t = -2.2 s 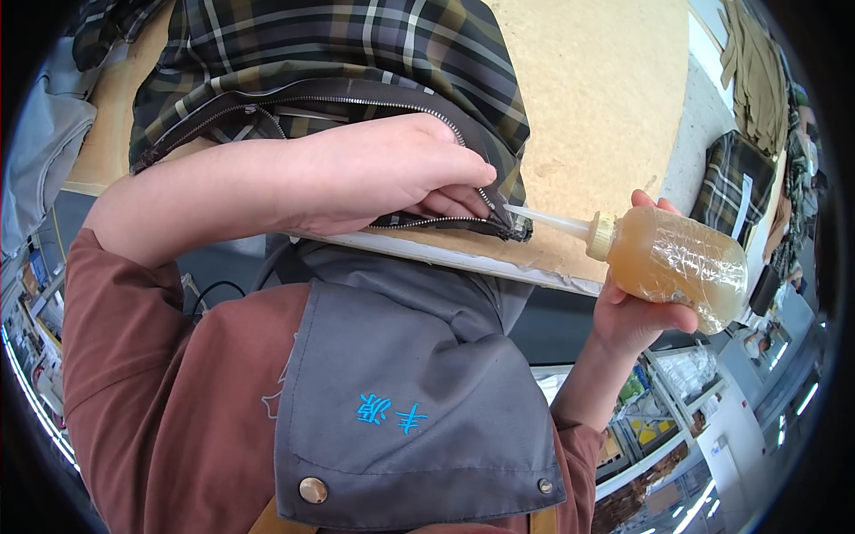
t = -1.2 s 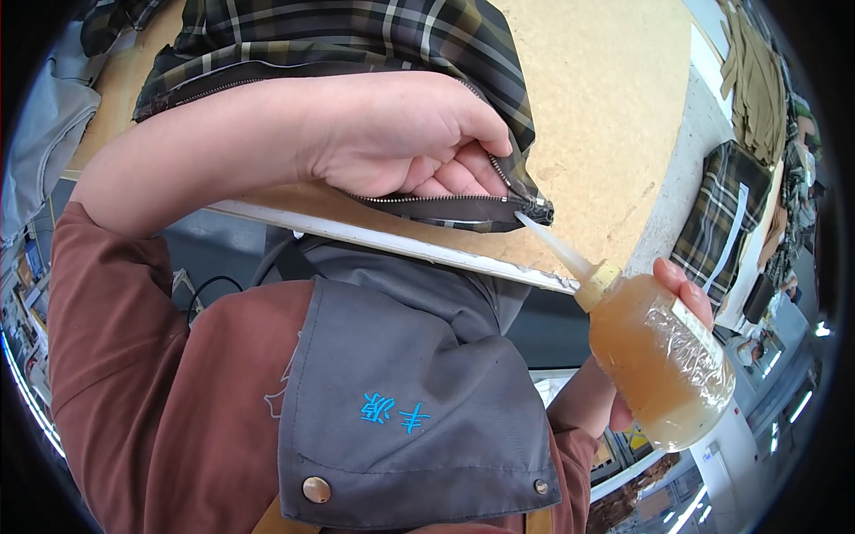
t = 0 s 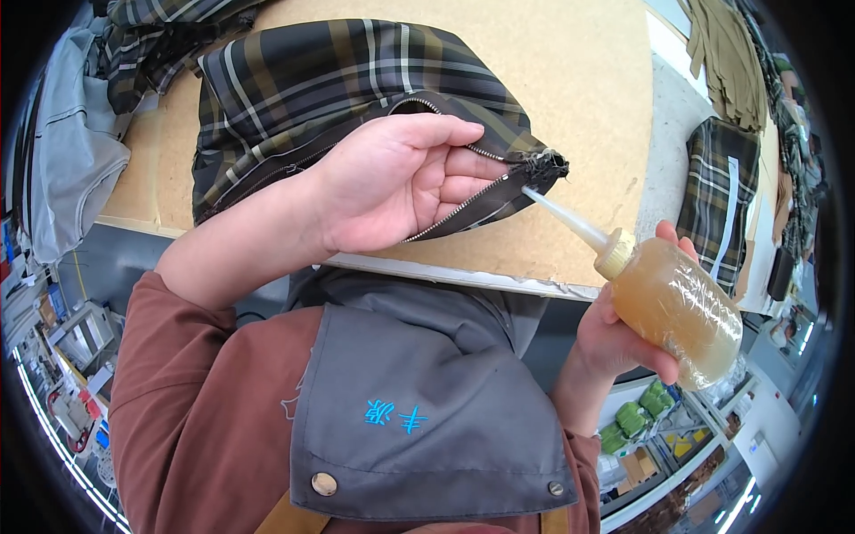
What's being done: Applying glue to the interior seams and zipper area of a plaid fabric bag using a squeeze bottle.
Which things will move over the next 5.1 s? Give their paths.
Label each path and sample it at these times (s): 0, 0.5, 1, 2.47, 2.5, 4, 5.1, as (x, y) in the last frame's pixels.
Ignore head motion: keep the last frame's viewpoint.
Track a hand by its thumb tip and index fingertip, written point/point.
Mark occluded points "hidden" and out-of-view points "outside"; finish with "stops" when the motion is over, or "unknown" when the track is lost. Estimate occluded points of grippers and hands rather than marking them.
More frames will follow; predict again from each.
plaid zippered fabric bag: (354, 96) (359, 98) (354, 101) (373, 91) (374, 89) (344, 141) (351, 140)
squeeze bottle of amber glue: (668, 300) (641, 298) (642, 289) (627, 318) (627, 320) (684, 277) (675, 291)
left hand: (468, 127)/(509, 150) (466, 128)/(509, 154) (488, 134)/(528, 159) (462, 122)/(512, 148) (462, 123)/(513, 149) (480, 163)/(493, 258) (472, 163)/(492, 246)
right hand: (671, 392)/(690, 244) (652, 407)/(669, 252) (686, 358)/(653, 233) (624, 429)/(649, 257) (619, 433)/(651, 258) (702, 386)/(687, 196) (686, 403)/(699, 219)

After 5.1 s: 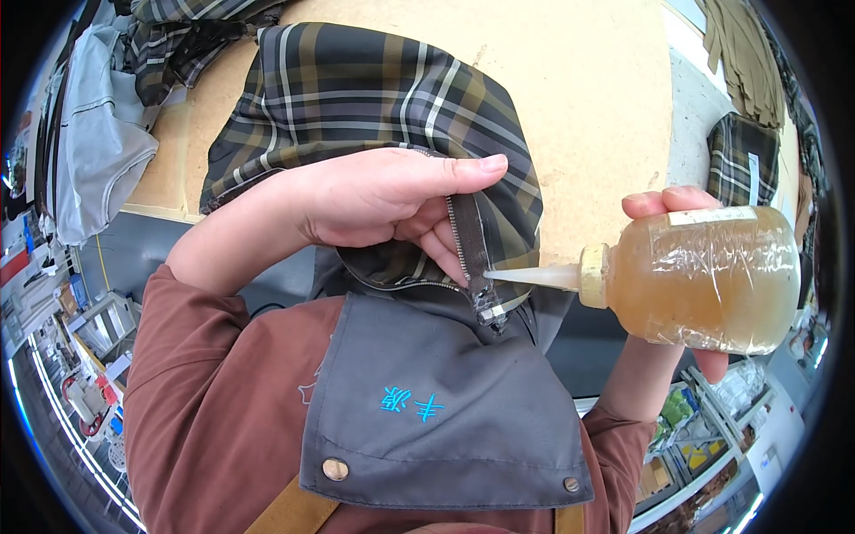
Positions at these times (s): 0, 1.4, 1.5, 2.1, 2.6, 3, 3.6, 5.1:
plaid zippered fabric bag: (377, 127) (385, 125) (385, 125) (390, 125) (392, 126) (391, 117) (331, 64) (442, 105)
squeeze bottle of amber glue: (695, 278) (691, 268) (688, 271) (698, 255) (706, 268) (715, 226) (708, 233) (712, 240)
right hand: (705, 399)/(716, 201) (704, 385)/(707, 179) (701, 388)/(706, 185) (706, 384)/(695, 165) (728, 385)/(707, 191) (757, 335)/(733, 153) (711, 260)/(687, 184) (546, 189)/(543, 166)

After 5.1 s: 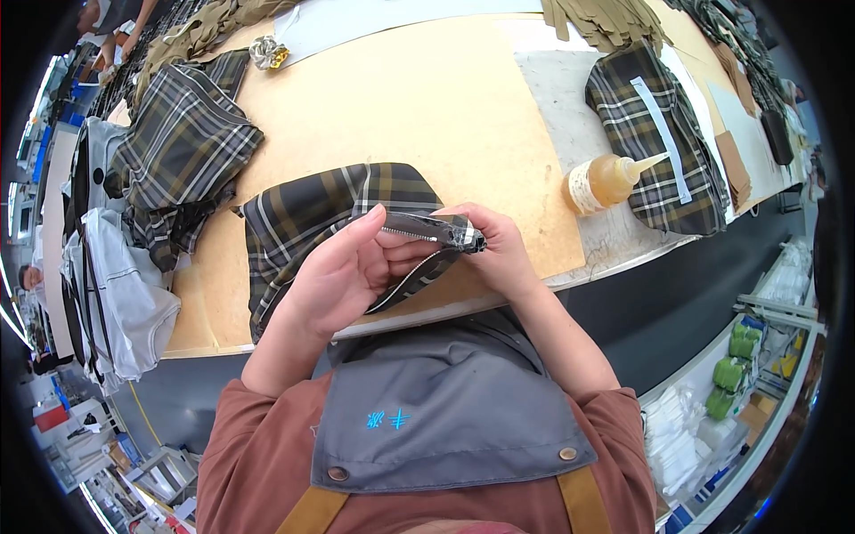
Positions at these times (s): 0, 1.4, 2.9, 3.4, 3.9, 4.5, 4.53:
plaid zippered fabric bag: (341, 220) (359, 223) (333, 242) (333, 244) (326, 234) (318, 216) (318, 215)
squeeze bottle of amber glue: (601, 183) (601, 183) (600, 256) (614, 248) (663, 236) (665, 267) (661, 271)
left hand: (374, 209)/(434, 220) (383, 220)/(429, 214) (424, 228)/(453, 276) (430, 228)/(461, 274) (422, 228)/(454, 245) (389, 219)/(422, 213) (387, 218)/(420, 212)
right hand: (447, 236)/(436, 221) (478, 241)/(453, 208) (596, 350)/(595, 172) (616, 331)/(591, 177) (687, 315)/(632, 154) (663, 352)/(663, 182) (659, 351)/(669, 183)

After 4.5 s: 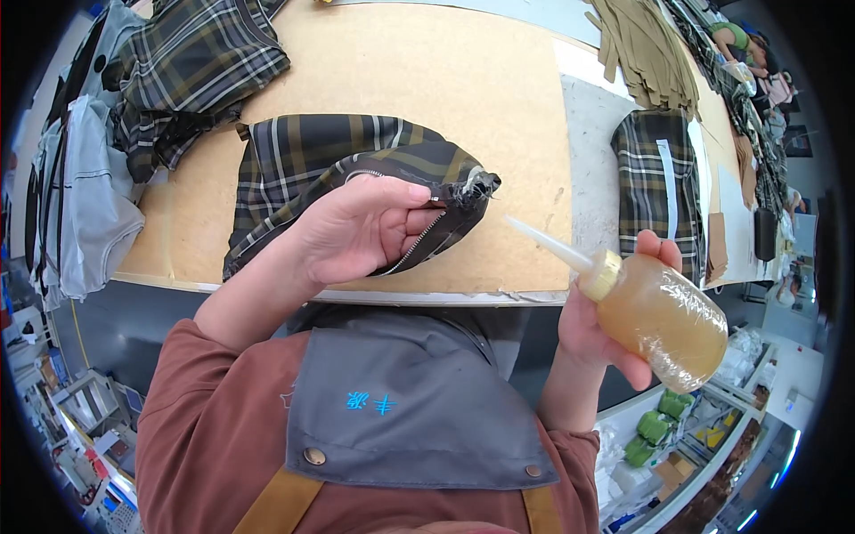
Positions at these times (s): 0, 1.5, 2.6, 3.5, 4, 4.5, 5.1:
plaid zippered fabric bag: (345, 164) (383, 174) (344, 19) (619, 323) (608, 365) (680, 312) (667, 261)
squeeze bottle of amber glue: (656, 315) (558, 165) stops
left hand: (422, 190)/(452, 194) (341, 173)/(422, 176) (467, 385)/(490, 383) (467, 288)/(498, 252) (571, 296)/(584, 286) (721, 206)/(723, 209) (686, 151)/(688, 155)
right hand: (643, 383)/(681, 244) (582, 179)/(527, 146) outside (757, 363)/(757, 333) (685, 384)/(688, 372) (667, 393)/(669, 387) (666, 349)/(668, 342)

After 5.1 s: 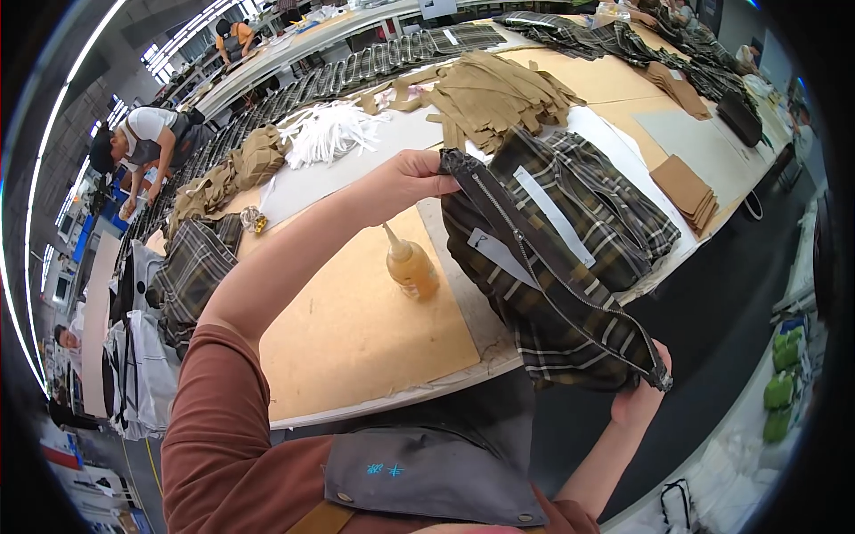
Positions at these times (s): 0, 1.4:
plaid zippered fabric bag: (541, 280) (515, 243)
left hand: (459, 184)/(475, 180) (489, 134)/(496, 142)
right hand: (644, 353)/(646, 343) (586, 310)/(587, 296)

